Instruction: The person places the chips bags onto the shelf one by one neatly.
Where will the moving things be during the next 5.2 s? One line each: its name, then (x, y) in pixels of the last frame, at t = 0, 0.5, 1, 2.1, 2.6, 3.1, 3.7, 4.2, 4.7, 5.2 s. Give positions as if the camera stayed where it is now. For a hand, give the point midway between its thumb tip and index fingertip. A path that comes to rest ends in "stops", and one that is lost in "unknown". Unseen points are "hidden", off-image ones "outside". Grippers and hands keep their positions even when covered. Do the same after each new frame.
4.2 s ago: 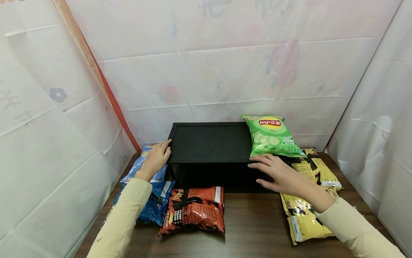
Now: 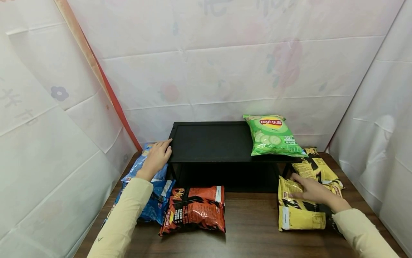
black and yellow chips bag: (308, 205) (302, 197) (294, 191) (291, 191) (291, 190) (294, 191) (298, 194) (296, 196) (289, 196) (284, 196)
right hand: (284, 189) (279, 185) (276, 184) (268, 182) (268, 183) (265, 184) (268, 192) (268, 196) (264, 197) (261, 201)

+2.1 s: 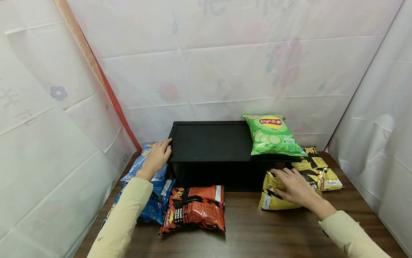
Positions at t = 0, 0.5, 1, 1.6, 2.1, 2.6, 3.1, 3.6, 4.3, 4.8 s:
black and yellow chips bag: (291, 190) (291, 189) (293, 190) (297, 193) (295, 196) (288, 195) (283, 195) (284, 198) (284, 207) (284, 212)
right hand: (267, 181) (268, 182) (265, 183) (268, 191) (267, 195) (264, 196) (261, 200) (260, 206) (260, 220) (260, 224)

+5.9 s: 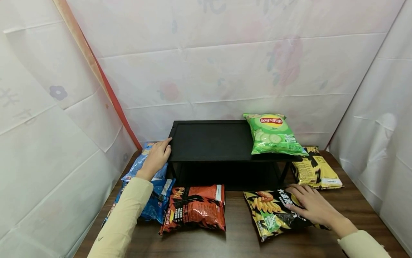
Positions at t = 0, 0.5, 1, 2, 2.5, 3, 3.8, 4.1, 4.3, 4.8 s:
right hand: (282, 199) (287, 196) (288, 195) (283, 196) (281, 197) (285, 192) (285, 193) (281, 190) (282, 189) (293, 188)

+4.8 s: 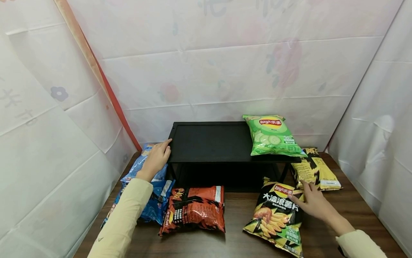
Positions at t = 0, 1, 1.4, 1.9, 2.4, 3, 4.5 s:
black and yellow chips bag: (276, 216) (276, 216) (277, 215) (277, 212) (275, 209) (272, 206) (260, 190)
right hand: (292, 189) (286, 195) (284, 192) (280, 189) (276, 187) (272, 188) (260, 178)

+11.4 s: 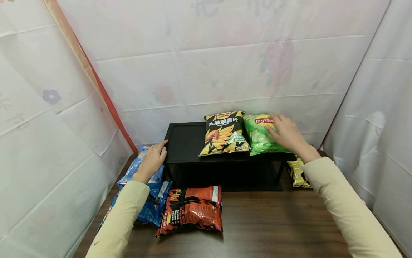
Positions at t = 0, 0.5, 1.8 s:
right hand: (262, 123) (293, 127) (293, 162)

